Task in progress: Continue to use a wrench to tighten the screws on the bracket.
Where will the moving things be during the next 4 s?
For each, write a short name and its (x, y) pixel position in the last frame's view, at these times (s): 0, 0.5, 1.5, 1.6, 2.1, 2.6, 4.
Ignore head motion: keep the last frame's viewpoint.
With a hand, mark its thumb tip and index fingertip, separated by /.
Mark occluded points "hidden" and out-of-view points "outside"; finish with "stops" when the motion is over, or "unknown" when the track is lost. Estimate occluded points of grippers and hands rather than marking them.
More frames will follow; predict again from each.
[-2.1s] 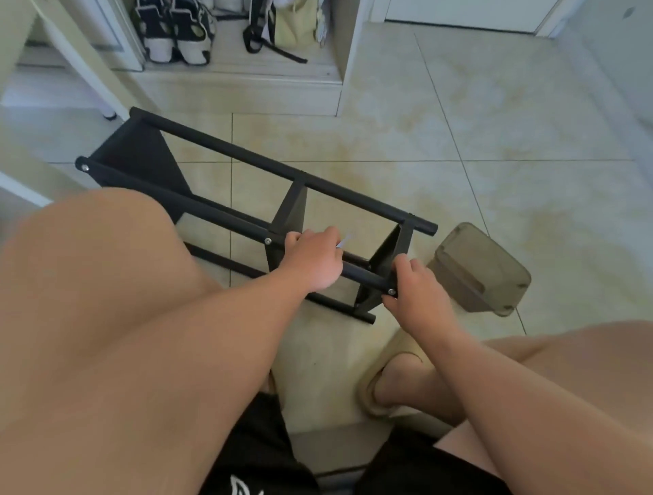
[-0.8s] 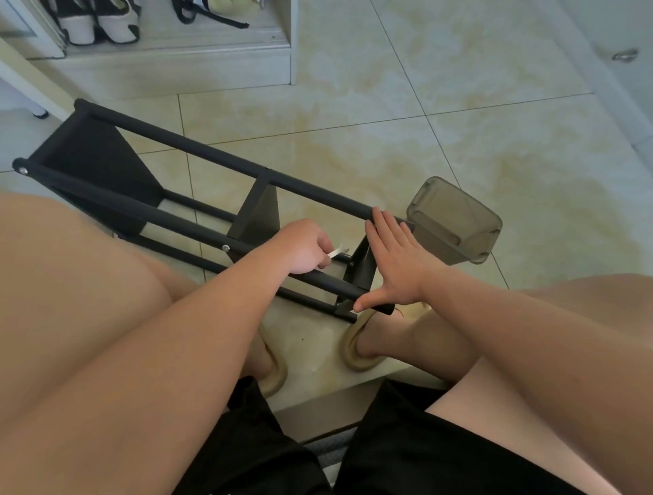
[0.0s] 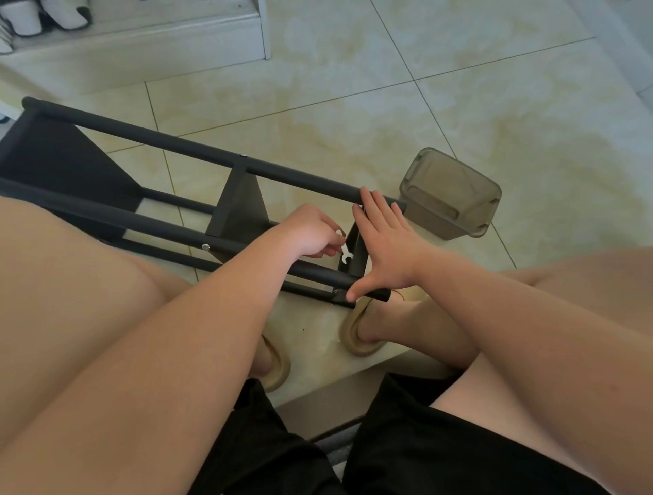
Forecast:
left hand: (342, 237)/(339, 231) (349, 235)/(347, 234) (348, 236)/(349, 245) (347, 238)/(348, 246) (340, 245)/(343, 253) (334, 258)/(338, 267) (349, 243)/(345, 238)

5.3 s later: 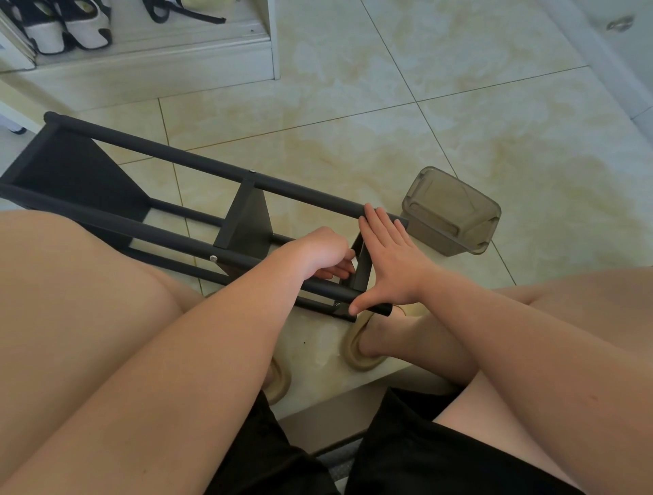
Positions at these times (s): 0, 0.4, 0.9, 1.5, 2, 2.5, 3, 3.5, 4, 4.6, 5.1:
small silver wrench: (353, 260) (350, 266) (346, 271) (345, 278) (345, 268) (353, 255) (353, 258) (353, 260) (350, 264) (347, 269) (345, 273)
left hand: (351, 252)/(353, 262) (343, 255)/(350, 264) (340, 264)/(346, 273) (331, 274)/(335, 279) (342, 260)/(350, 263) (353, 253)/(350, 249) (351, 247)/(353, 254) (352, 249)/(355, 261) (348, 253)/(353, 263) (339, 259)/(345, 268) (337, 269)/(341, 278)

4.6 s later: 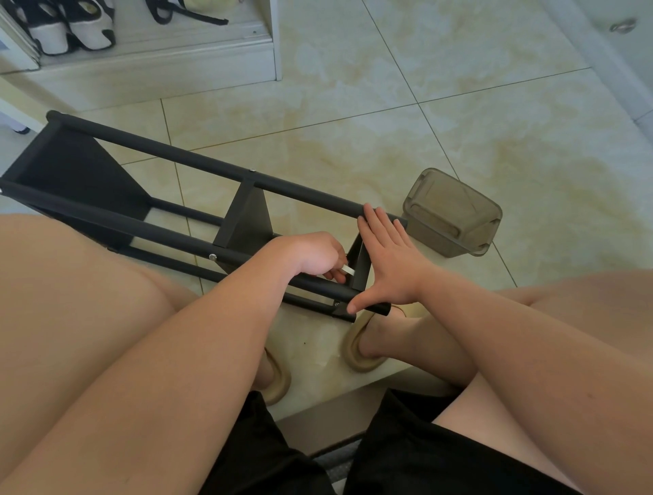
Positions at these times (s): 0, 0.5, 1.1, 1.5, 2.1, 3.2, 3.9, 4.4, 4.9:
black three-tier rack: (243, 221) (242, 222) (243, 223) (252, 212) (303, 192) (336, 213) (338, 208) stops
small silver wrench: (347, 269) (345, 273) (345, 274) (263, 176) (312, 187) (317, 221) (329, 228) (335, 218) (334, 209)
left hand: (340, 260)/(345, 269) (337, 269)/(341, 279) (329, 269)/(328, 277) (250, 182)/(247, 178) (299, 185)/(306, 196) (300, 228)/(306, 237) (324, 227)/(333, 225) (333, 208)/(334, 210) (329, 199)/(334, 203)
right hand: (340, 308)/(361, 211) (340, 308)/(360, 211) (340, 307)/(360, 210) (360, 245)/(372, 180) (363, 210)/(364, 171) (340, 253)/(335, 174) stops

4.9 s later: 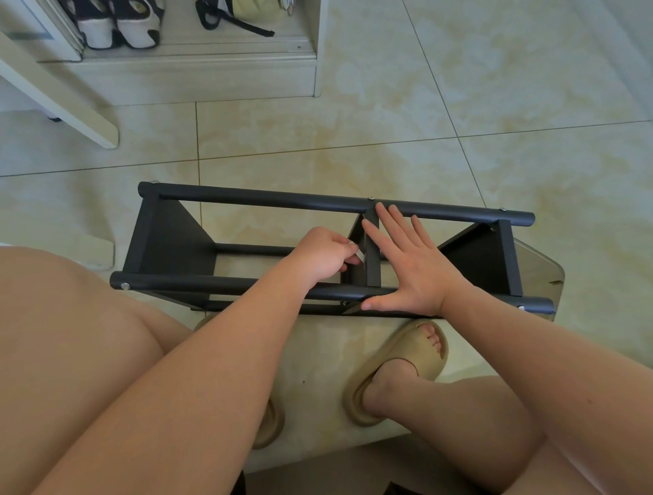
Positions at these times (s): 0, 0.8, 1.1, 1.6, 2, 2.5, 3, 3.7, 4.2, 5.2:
small silver wrench: (358, 253) (359, 256) (360, 259) (358, 262) (357, 268) (356, 275) (354, 271) (357, 257) (360, 257) (357, 264)
left hand: (355, 242)/(359, 246) (360, 251)/(363, 260) (357, 248)/(360, 256) (353, 252)/(359, 259) (348, 262)/(357, 268) (347, 277)/(356, 282) (346, 270)/(358, 274) (356, 246)/(353, 247) (360, 247)/(360, 249) (350, 256)/(357, 260)

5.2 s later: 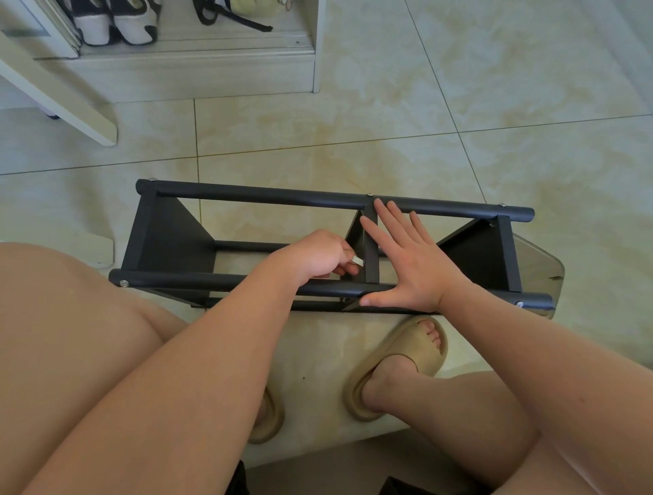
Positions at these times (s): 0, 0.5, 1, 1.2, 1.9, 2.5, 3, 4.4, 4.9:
left hand: (348, 252)/(356, 257) (346, 266)/(356, 274) (345, 276)/(353, 278) (346, 270)/(356, 274) (357, 249)/(356, 250) (358, 241)/(358, 244) (356, 246)/(357, 252) (341, 274)/(351, 280) (342, 269)/(353, 273)

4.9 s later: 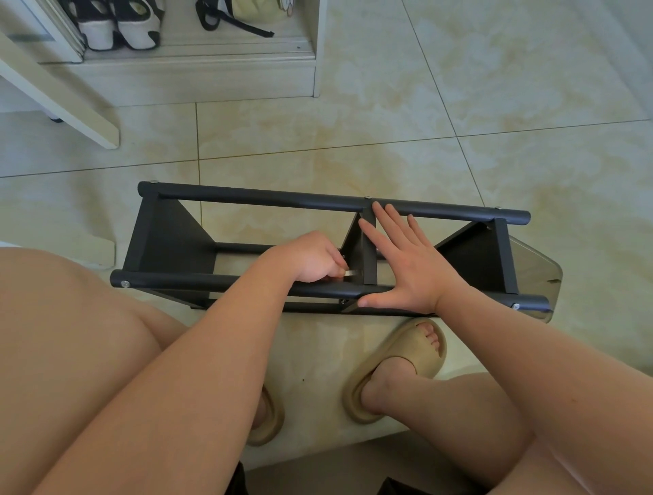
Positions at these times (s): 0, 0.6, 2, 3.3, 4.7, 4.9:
small silver wrench: (348, 272) (355, 261) (354, 258) (352, 272) (354, 249) (355, 250)
left hand: (342, 272)/(352, 275) (355, 255)/(354, 252) (350, 248)/(353, 255) (340, 276)/(349, 279) (353, 241)/(350, 241) (353, 240)/(355, 245)

